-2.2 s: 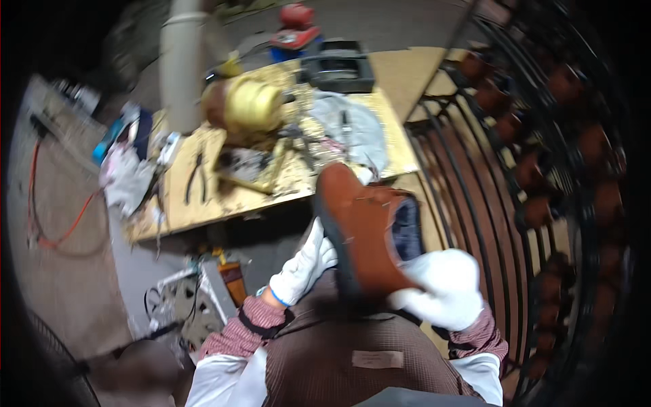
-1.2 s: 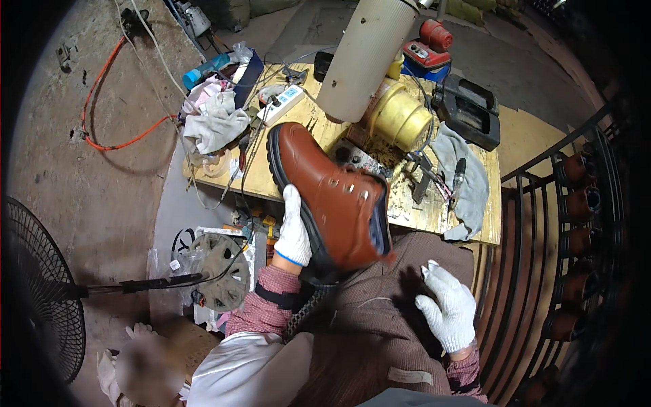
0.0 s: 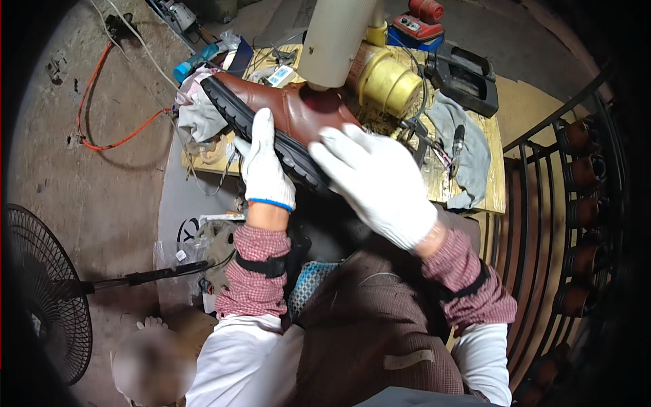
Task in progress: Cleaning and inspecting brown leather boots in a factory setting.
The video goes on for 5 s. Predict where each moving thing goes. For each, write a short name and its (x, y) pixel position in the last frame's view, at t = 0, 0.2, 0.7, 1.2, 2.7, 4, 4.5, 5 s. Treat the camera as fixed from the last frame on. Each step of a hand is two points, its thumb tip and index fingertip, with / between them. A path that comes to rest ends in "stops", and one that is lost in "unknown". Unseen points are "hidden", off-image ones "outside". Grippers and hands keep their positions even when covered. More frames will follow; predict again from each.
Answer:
brown leather boot: (290, 122) (286, 136) (326, 189) (319, 174) (355, 213) (380, 248) (376, 249) (331, 192)
small dark-tipped brush: (458, 144) (458, 144) (458, 144) (458, 144) (381, 233) (462, 167) (462, 167) (455, 164)
left hand: (267, 115)/(244, 128) (260, 122)/(237, 134) (290, 173)/(294, 160) (283, 158)/(295, 150) (339, 221)/(340, 205) (359, 253)/(362, 233) (356, 236)/(365, 225) (295, 191)/(332, 193)
right hand: (344, 181)/(327, 147) (374, 232)/(376, 228) (346, 301)/(331, 281) (369, 304)/(362, 292) (394, 244)/(393, 238) (401, 200)/(428, 166) (380, 188)/(402, 150) (458, 180)/(471, 153)

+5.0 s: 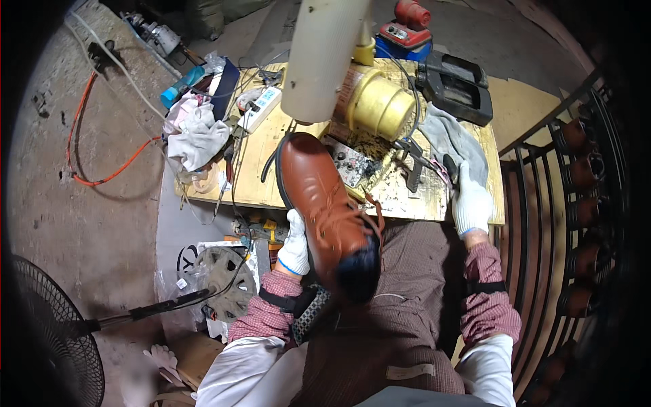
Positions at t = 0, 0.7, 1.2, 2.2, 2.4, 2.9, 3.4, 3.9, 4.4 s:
brown leather boot: (328, 212) (381, 267) (381, 270) (370, 228) (345, 221) (385, 274) (399, 273) (402, 265) (476, 259)
small dark-tipped brush: (453, 173) (422, 222) (424, 223) (460, 132) (450, 168) stops
light grey cloth: (455, 146) (449, 194) (449, 192) (458, 188) stops
left hand: (290, 214)/(329, 212) (362, 240)/(377, 246) (357, 241)/(370, 248) (357, 227)/(381, 235) (335, 221)/(369, 222) (372, 265)/(375, 247) (365, 267)/(382, 249) (369, 249)/(376, 245) (450, 226)/(457, 226)
right hand: (456, 189)/(468, 161) (427, 233)/(429, 229) (429, 233)/(430, 231) (468, 147)/(472, 132) (465, 176)/(465, 157) (379, 263)/(413, 179) (411, 265)/(463, 183) (439, 218)/(456, 180) (448, 364)/(466, 348)

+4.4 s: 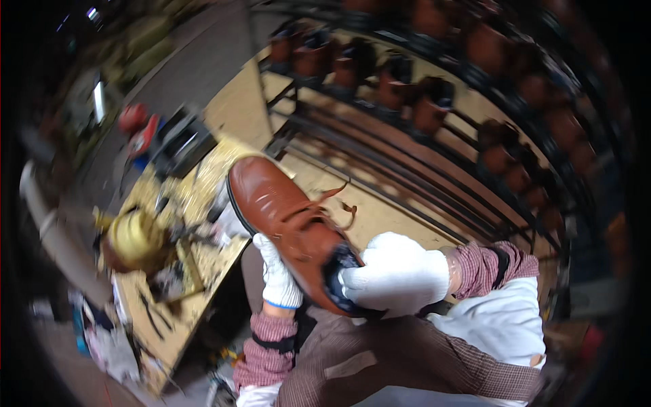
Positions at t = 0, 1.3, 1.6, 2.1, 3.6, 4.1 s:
brown leather boot: (431, 107) (237, 296) (165, 319) (192, 323) (136, 321) (221, 328)
left hand: (261, 235)/(277, 222) (220, 319)/(246, 286) (165, 329)/(163, 301) (180, 352)/(191, 309) (131, 331)/(136, 335) (203, 362)/(218, 323)
right hand: (374, 310)/(368, 287) (323, 342)/(299, 327) (283, 313)/(258, 290) (296, 302)/(277, 286) (196, 326)/(178, 324) (254, 306)/(250, 311)

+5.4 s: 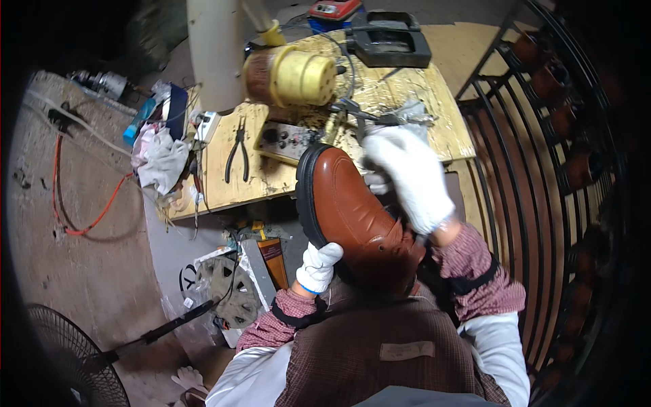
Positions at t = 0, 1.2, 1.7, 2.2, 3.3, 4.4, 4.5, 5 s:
brown leather boot: (358, 222) (560, 256) hidden hidden hidden hidden hidden hidden
brown leather boot: (578, 166) (578, 166) (590, 171) (322, 204) (276, 169) (228, 159) (238, 175) (500, 211)
left hand: (337, 247)/(336, 217) (433, 208)/(432, 185) (370, 208)/(376, 189) (294, 213)/(342, 195) (228, 171)/(249, 155) (203, 174)/(191, 186) (200, 188)/(192, 191) (419, 203)/(426, 175)
right hand: (375, 161)/(368, 142) (528, 303)/(551, 293) (579, 171)/(589, 171) (392, 308)/(379, 278) (405, 249)/(403, 218) (285, 213)/(273, 197) (356, 249)/(348, 236) (479, 306)/(505, 272)

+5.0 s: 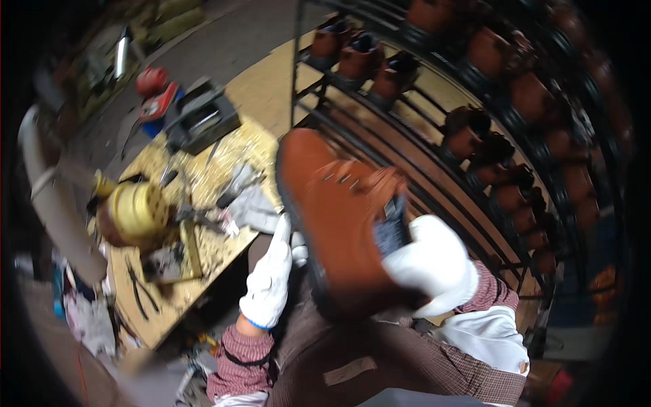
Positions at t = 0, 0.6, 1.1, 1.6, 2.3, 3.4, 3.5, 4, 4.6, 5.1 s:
brown leather boot: (394, 79) (405, 78) (216, 289) (159, 291) (158, 282) (147, 306) (158, 315) (374, 154) hidden hidden
brown leather boot: (358, 58) (358, 58) (358, 58) (358, 58) (358, 58) (358, 58) (358, 58) (358, 58) (360, 55) (197, 309)
left hand: (279, 258)/(275, 227) (216, 278)/(224, 260) (192, 317)/(222, 276) (150, 316)/(155, 285) (127, 315)/(133, 290) (120, 332)/(121, 326) (131, 346)/(133, 325) (245, 231)/(258, 208) (232, 269)/(239, 247) (178, 319)/(198, 284)
right hand: (386, 309)/(387, 270) (391, 79)/(404, 76) (320, 349)/(297, 340) (307, 316)/(288, 290) (305, 290)/(285, 270) (243, 320)/(238, 314) (298, 313)/(290, 303) (386, 199)/(399, 172) (339, 73)/(353, 73) (316, 336)/(279, 321)

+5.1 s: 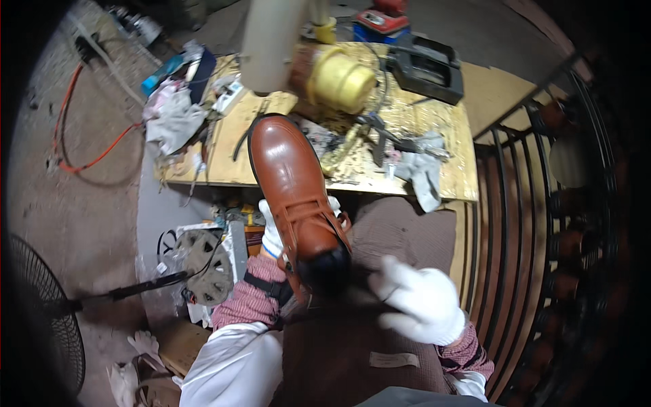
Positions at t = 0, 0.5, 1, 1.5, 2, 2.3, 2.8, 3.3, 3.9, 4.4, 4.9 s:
brown leather boot: (298, 201) (260, 153) (281, 148) (239, 103) (276, 184) (428, 214) hidden hidden hidden hidden hidden
brown leather boot: (549, 117) (549, 117) (549, 117) (549, 117) (549, 117) (549, 117) (553, 114) (437, 175) (266, 159) (296, 178) (258, 131)
left hand: (275, 193)/(320, 185) (245, 162)/(270, 147) (240, 149)/(265, 138) (213, 104)/(199, 110) (231, 189)/(244, 173) (356, 194)/(373, 182) (365, 208)/(375, 210) (390, 218)/(406, 198) (253, 155)/(279, 140) (234, 186)/(282, 167) (223, 131)/(225, 122)
right hand: (385, 317)/(378, 281) (405, 281)/(412, 253) (407, 268)/(409, 241) (417, 260)/(421, 235) (380, 273)/(390, 213) (437, 303)/(462, 270) (560, 122)/(572, 122) (447, 274)/(451, 253) (415, 283)/(425, 257) (407, 272)/(412, 245) (424, 267)/(429, 242)

